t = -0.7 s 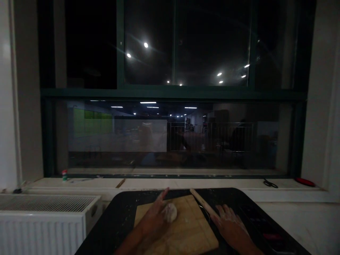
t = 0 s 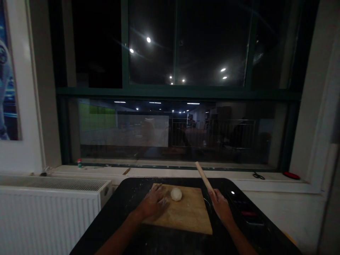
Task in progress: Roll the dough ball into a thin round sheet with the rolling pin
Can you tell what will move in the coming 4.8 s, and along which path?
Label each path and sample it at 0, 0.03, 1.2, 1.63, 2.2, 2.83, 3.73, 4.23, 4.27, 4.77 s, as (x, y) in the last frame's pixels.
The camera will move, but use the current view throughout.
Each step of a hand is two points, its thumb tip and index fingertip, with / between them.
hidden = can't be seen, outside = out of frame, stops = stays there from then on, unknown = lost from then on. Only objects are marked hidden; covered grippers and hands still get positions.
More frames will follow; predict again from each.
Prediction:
wooden rolling pin: (209, 188) (210, 188) hidden (183, 189) (180, 197) (184, 213) (186, 202) (184, 197) (184, 197) (186, 204)
left hand: (167, 200)/(168, 187) (169, 199)/(170, 185) (173, 179)/(176, 177) (161, 172)/(164, 171) (168, 193)/(171, 189) (177, 186)/(176, 180) (182, 192)/(185, 194) (175, 197)/(178, 191) stops

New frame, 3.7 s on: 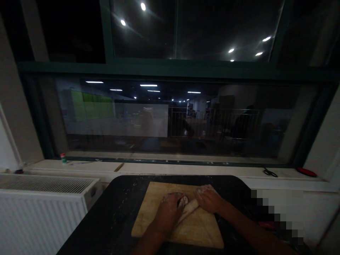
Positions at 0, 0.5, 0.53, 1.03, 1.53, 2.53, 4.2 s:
white dough ball: (183, 201) (182, 203) (181, 201) (178, 193) stops
wooden rolling pin: (188, 210) (186, 203) (186, 202) (188, 210) (185, 200) (184, 202) (182, 199)
left hand: (183, 199)/(187, 201) (175, 203)/(179, 195) (174, 204)/(178, 195) (174, 203)/(177, 194) (174, 204)/(175, 193) (170, 197)/(173, 188) (174, 195)/(166, 186)
right hand: (197, 194)/(196, 195) (193, 187)/(196, 189) (193, 187)/(194, 188) (201, 198)/(198, 197) unknown

